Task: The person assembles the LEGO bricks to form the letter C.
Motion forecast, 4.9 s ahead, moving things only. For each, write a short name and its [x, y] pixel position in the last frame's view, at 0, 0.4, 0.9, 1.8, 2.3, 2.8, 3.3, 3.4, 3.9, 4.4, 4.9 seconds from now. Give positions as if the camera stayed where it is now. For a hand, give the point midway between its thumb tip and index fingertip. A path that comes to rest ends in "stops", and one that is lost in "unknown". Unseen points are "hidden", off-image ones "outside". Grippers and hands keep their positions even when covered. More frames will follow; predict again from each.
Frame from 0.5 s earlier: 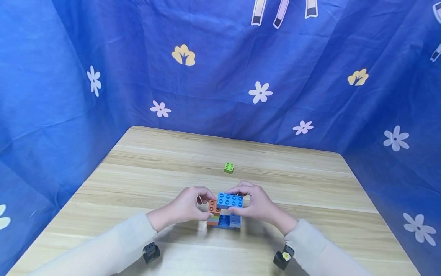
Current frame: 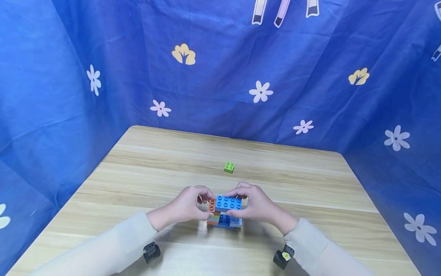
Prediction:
small lime green LEGO brick: [229, 167] [229, 167] [229, 167] [229, 167] [229, 167] [229, 167] [229, 166] [228, 166] [233, 175] [240, 189] [243, 209]
right hand: [213, 206] [213, 206] [213, 207] [227, 203] [226, 178] [222, 168] [218, 167] [218, 167] [222, 176] [230, 191] [230, 210]

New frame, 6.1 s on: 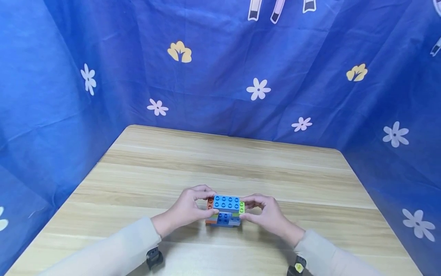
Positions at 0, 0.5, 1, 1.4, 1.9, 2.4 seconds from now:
left hand: [206, 205] [206, 206] [206, 205] [206, 206] [200, 211] [199, 213]

